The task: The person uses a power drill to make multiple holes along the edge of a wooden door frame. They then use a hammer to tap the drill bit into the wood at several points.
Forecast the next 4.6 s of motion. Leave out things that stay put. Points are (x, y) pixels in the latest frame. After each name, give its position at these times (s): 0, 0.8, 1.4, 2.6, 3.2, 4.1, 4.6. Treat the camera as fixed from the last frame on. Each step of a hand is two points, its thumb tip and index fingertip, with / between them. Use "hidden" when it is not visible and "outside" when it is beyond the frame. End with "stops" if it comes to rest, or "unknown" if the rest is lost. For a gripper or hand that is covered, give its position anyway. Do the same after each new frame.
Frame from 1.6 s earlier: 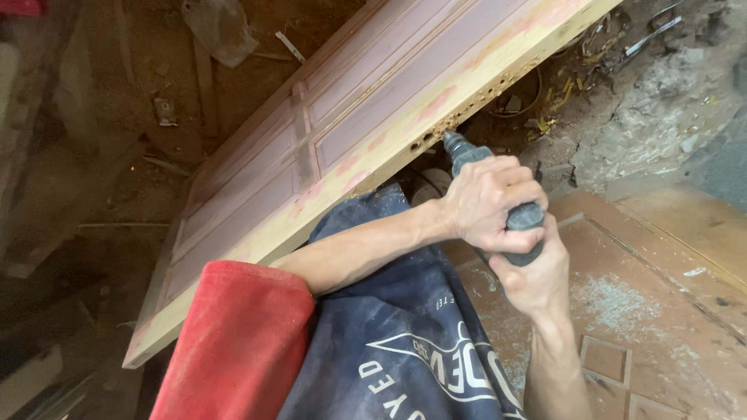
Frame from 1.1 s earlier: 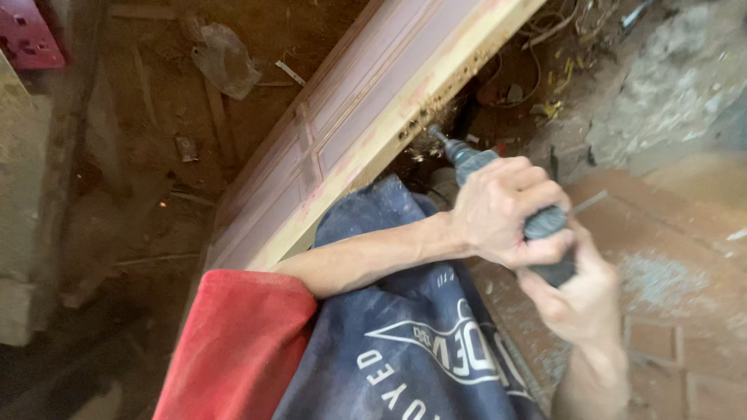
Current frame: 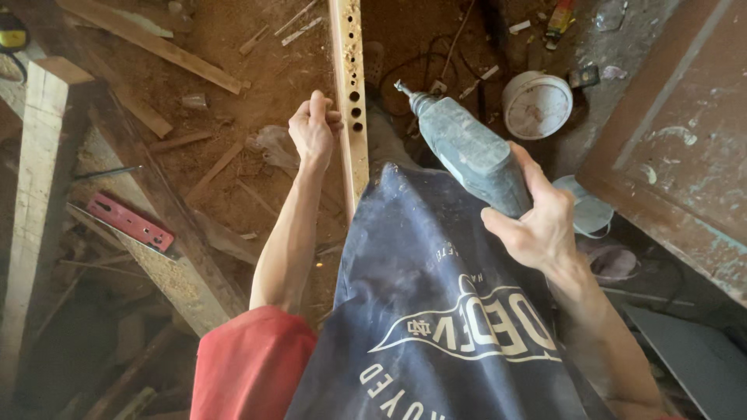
grey-blue power drill: (473, 154) (377, 165) (374, 160) (377, 148) (383, 146) (425, 147) (426, 134)
left hand: (321, 92)/(333, 99) (404, 206)/(384, 149) (396, 184)/(376, 154) (393, 182)/(373, 144) (401, 174)/(376, 140) (380, 91)/(386, 96) (381, 86)/(395, 92)
right hand: (490, 208)/(513, 141) (420, 212)/(425, 145) (416, 203)/(415, 139) (419, 201)/(422, 143) (426, 195)/(433, 149) (432, 200)/(431, 160) (439, 195)/(432, 150)

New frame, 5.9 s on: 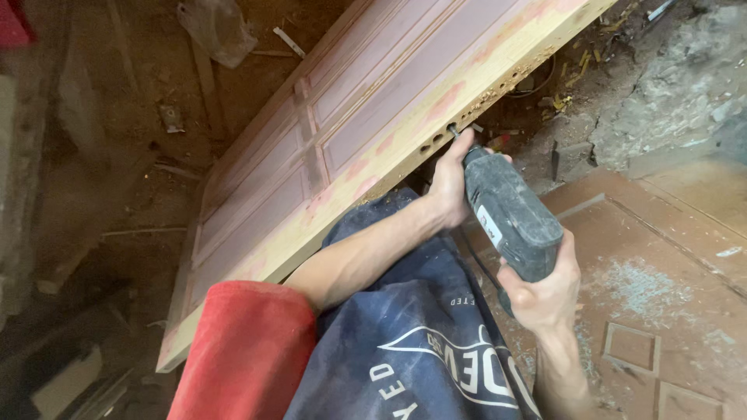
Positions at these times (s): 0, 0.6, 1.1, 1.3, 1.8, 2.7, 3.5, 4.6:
grey-blue power drill: (509, 210) (503, 209) (503, 214) (502, 214) (499, 209) (546, 263) (553, 297) (515, 282)
left hand: (466, 130)/(490, 154) (551, 266)/(548, 232) (541, 258)/(544, 231) (537, 259)/(542, 233) (534, 260)/(540, 232) (587, 309)/(588, 283) (652, 241)/(603, 269) (622, 235)/(582, 242)
right hand: (508, 264)/(534, 228) (496, 269)/(528, 234) (496, 267)/(529, 234) (495, 269)/(527, 237) (495, 269)/(525, 233) (533, 315)/(549, 294) (500, 295)/(514, 310) (461, 294)/(509, 283)

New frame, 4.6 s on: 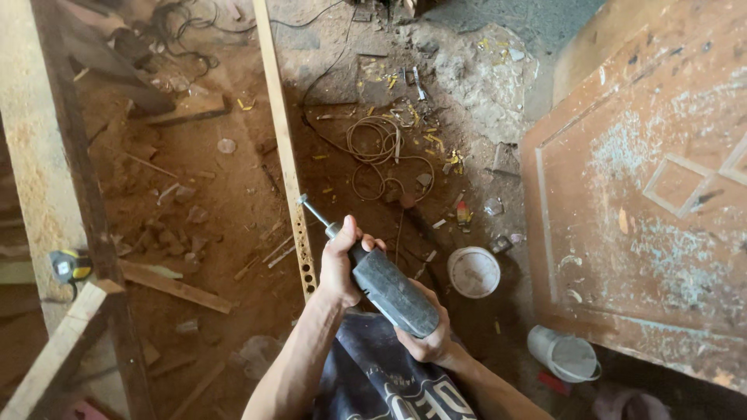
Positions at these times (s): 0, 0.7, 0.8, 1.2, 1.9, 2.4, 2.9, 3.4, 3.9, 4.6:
grey-blue power drill: (385, 286) (368, 282) (371, 285) (370, 305) (462, 312) (445, 305) (458, 316) (463, 320) (438, 300) (383, 340)
claw hammer: hidden (472, 298) (472, 298) (472, 298) (472, 298) (472, 298) (472, 298) (492, 284) (468, 287) (410, 355)
left hand: (347, 216)/(356, 236) (328, 228)/(352, 235) (335, 228)/(358, 234) (341, 240)/(362, 251) (448, 262)/(468, 277) (435, 274)/(445, 284) (459, 298)/(462, 311) (461, 302)/(463, 318) (433, 280)/(439, 291) (369, 309)/(383, 313)
right hand: (399, 324)/(409, 281) (385, 340)/(409, 286) (387, 347)/(407, 288) (390, 375)/(404, 312) (449, 354)/(476, 328) (449, 340)/(453, 315) (481, 345)/(493, 340) (488, 336)/(486, 339) (469, 354)/(469, 351) (428, 331)/(431, 326)

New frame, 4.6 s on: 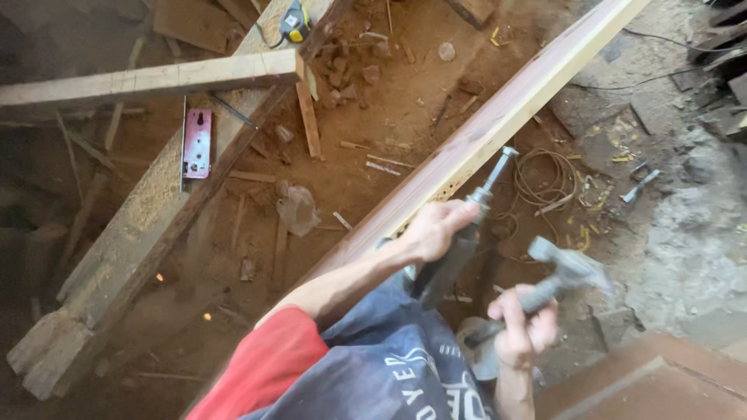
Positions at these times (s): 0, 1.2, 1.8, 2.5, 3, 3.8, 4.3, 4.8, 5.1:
grey-blue power drill: (449, 254) (377, 262) (379, 267) (378, 264) (386, 270) (362, 261) (278, 256) (290, 266) (287, 234)
claw hammer: (539, 294) (404, 253) (406, 246) (435, 237) (431, 246) (425, 201) (222, 169) (194, 194) (220, 185)
left hand: (473, 206)/(476, 228) (386, 222)/(400, 216) (393, 222)/(407, 217) (395, 218)/(404, 211) (397, 220)/(409, 212) (372, 218)/(372, 208) (238, 247)/(250, 238) (249, 259)/(264, 250) (243, 222)/(259, 213)
right hand: (511, 296)/(518, 294) (425, 260)/(434, 231) (433, 257)/(442, 227) (445, 251)/(449, 227) (442, 252)/(454, 225) (421, 220)/(422, 179) (244, 173)/(221, 161) (220, 196)/(196, 185) (259, 177)/(264, 178)

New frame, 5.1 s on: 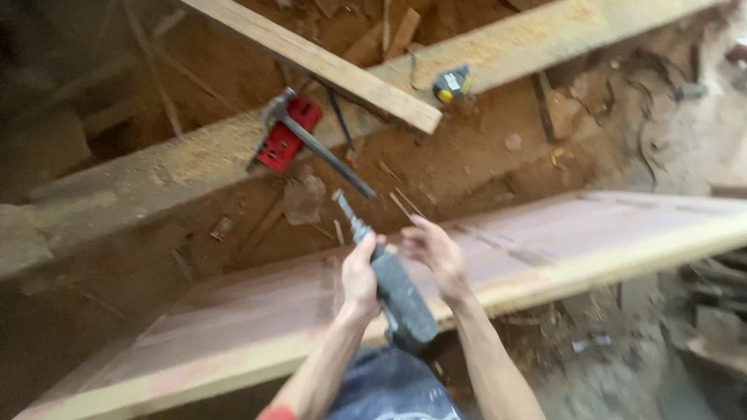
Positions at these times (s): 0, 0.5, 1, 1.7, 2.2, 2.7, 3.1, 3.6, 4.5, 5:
grey-blue power drill: (397, 289) (566, 402) outside outside (513, 412) (517, 400) (513, 383) (513, 380) stops
left hand: (368, 234)/(384, 240) (629, 351)/(614, 360) outside outside/(504, 387) outside outside/(545, 411) outside/(537, 398) (538, 419)/(535, 394) (531, 413)/(532, 389) (529, 414)/(530, 390)
right hand: (432, 235)/(414, 217) (514, 416)/outside outside outside outside outside outside/(518, 415) outside/(523, 405) outside/(525, 400) outside/(522, 401)

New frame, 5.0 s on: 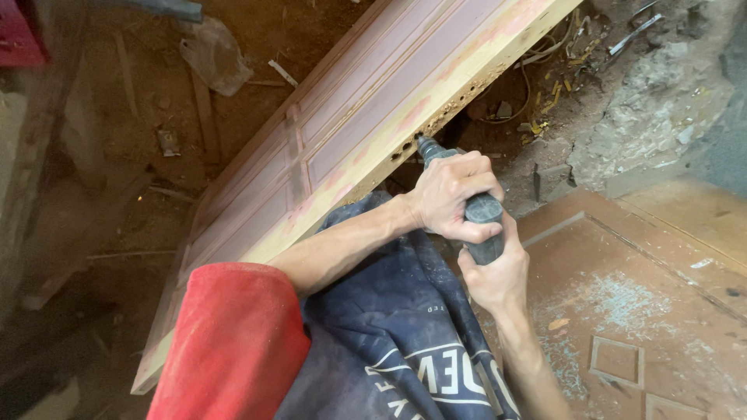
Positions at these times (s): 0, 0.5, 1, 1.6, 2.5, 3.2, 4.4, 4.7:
grey-blue power drill: (467, 194) (478, 207) (473, 195) (462, 194) (518, 243) (503, 256) (497, 237) (496, 217)
left hand: (492, 227)/(488, 199) (514, 232)/(504, 208) (502, 226)/(492, 201) (492, 226)/(482, 200) (512, 213)/(517, 194) (457, 108)/(442, 83) (484, 159)/(481, 150) (555, 274)/(561, 232)
right hand: (465, 247)/(493, 205) (480, 262)/(510, 216) (469, 245)/(488, 221) (461, 247)/(488, 209) (501, 294)/(540, 256) (484, 296)/(518, 270) (483, 286)/(519, 249) (486, 280)/(525, 241)

